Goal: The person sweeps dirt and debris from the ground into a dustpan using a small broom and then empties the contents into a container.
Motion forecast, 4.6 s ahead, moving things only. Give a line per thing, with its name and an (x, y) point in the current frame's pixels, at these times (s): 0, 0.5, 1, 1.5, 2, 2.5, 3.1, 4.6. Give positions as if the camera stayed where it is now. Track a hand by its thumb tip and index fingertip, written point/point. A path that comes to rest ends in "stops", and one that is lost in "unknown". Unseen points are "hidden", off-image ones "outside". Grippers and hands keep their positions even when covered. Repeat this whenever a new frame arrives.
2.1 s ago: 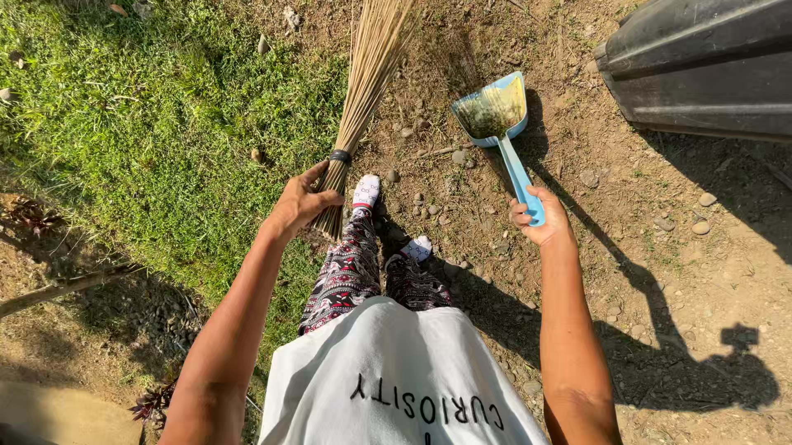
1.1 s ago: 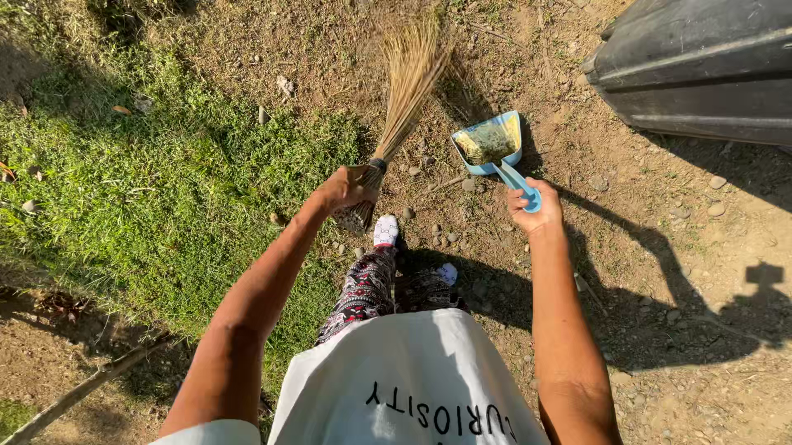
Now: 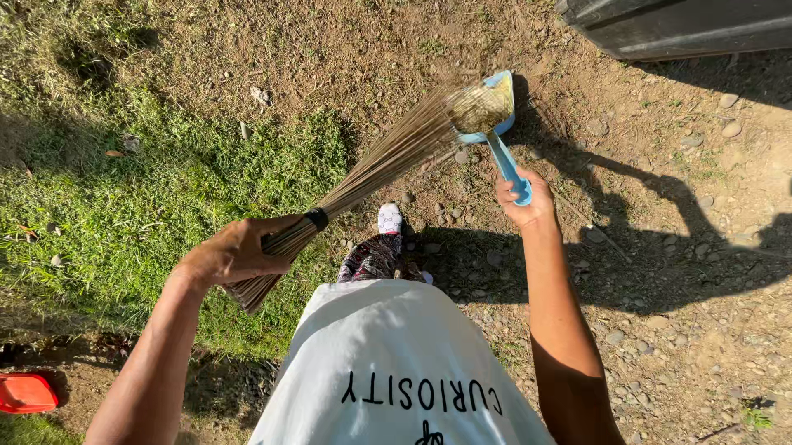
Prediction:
brown stick broom: (359, 183) (428, 205) (417, 172) (413, 293) (433, 282) (465, 246) (415, 347) (346, 211)
blue long-handled dustpan: (489, 127) (499, 193) (509, 215) (514, 227) (509, 234) (521, 255) (521, 275) (631, 256)
left hand: (294, 267)/(305, 215) (392, 266)/(410, 237) (399, 232)/(399, 190) (363, 359)/(371, 313) (420, 329)/(424, 307) (451, 303)/(446, 261) (350, 433)/(353, 374) (367, 328)/(345, 261)
right hand: (519, 167)/(504, 164) (527, 216)/(513, 214) (547, 250)/(532, 244) (547, 252)/(536, 250) (537, 257)/(525, 259) (547, 290)/(535, 286) (546, 324)/(533, 316) (590, 268)/(653, 273)

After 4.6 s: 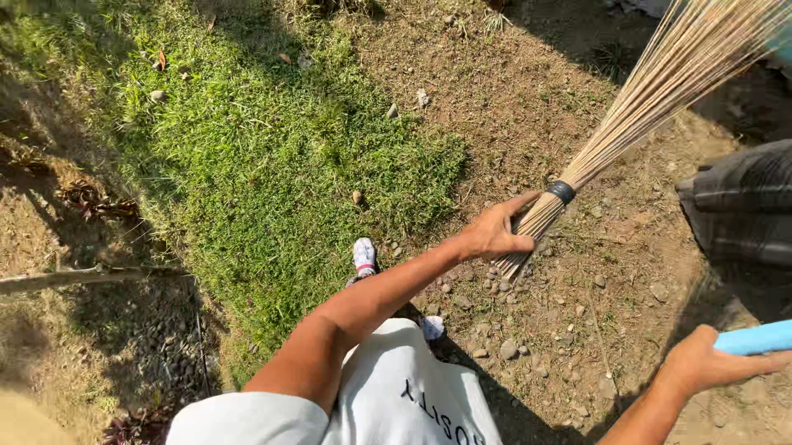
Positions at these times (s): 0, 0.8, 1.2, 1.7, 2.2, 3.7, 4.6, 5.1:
brown stick broom: (619, 133) (296, 78) outside outside outside outside outside outside
blue long-handled dustpan: (761, 337) outside outside outside outside (413, 10) (438, 4) outside
left hand: (531, 247)/(541, 188) (289, 162)/(275, 133) (281, 42)/(276, 28) outside outside outside outside outside
right hand: (702, 339)/(782, 357) (431, 109)/(440, 103) (423, 41)/(424, 47) outside outside (415, 20)/(410, 33) (451, 16)/(439, 22) (454, 5)/(444, 5)

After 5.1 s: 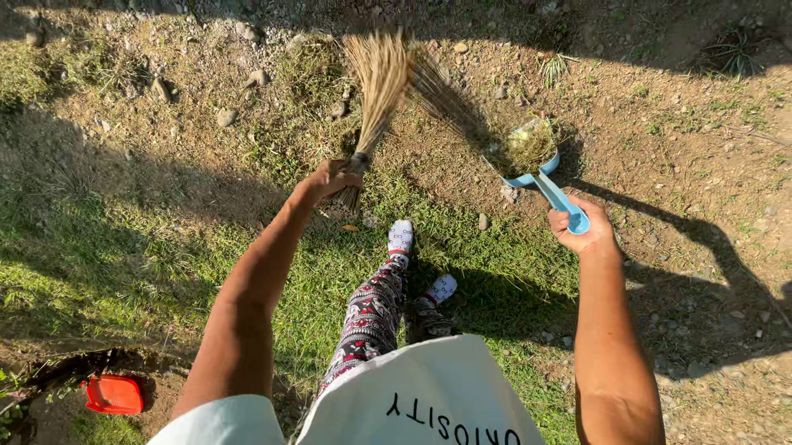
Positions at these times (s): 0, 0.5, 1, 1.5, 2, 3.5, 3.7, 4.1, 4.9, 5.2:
brown stick broom: (374, 124) (332, 114) (432, 225) (517, 211) (479, 246) outside outside outside (718, 274) (757, 292)
blue long-handled dustpan: (535, 168) (533, 162) (539, 176) (580, 188) (610, 197) outside outside outside outside outside
left hand: (369, 183)/(369, 165) (300, 190)/(298, 159) (362, 294)/(382, 259) (476, 276)/(463, 253) (491, 312)/(468, 283) outside outside outside (634, 362)/(618, 341) (715, 363)/(682, 337)
right hand: (571, 193)/(556, 195) (566, 192)/(550, 195) (568, 202)/(557, 204) (630, 199)/(604, 205) (657, 201)/(635, 210) outside outside outside outside outside

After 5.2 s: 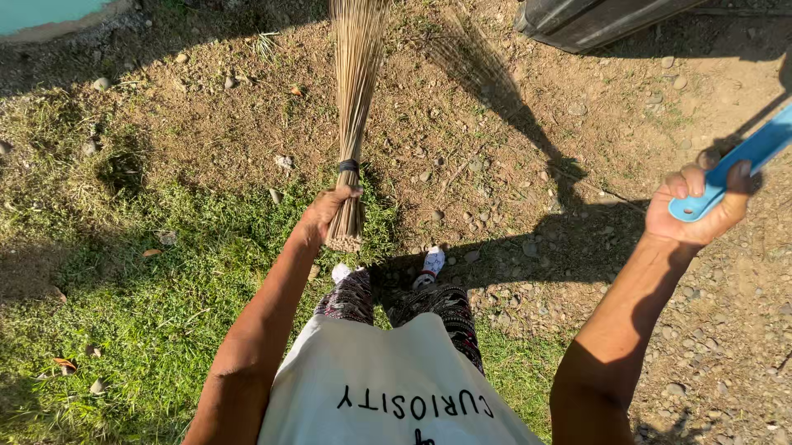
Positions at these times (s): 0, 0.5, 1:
brown stick broom: (354, 117) (441, 69) outside
blue long-handled dustpan: (755, 151) outside outside
left hand: (359, 190)/(354, 189) (473, 100)/(469, 107) outside
right hand: (746, 172)/(726, 169) outside outside

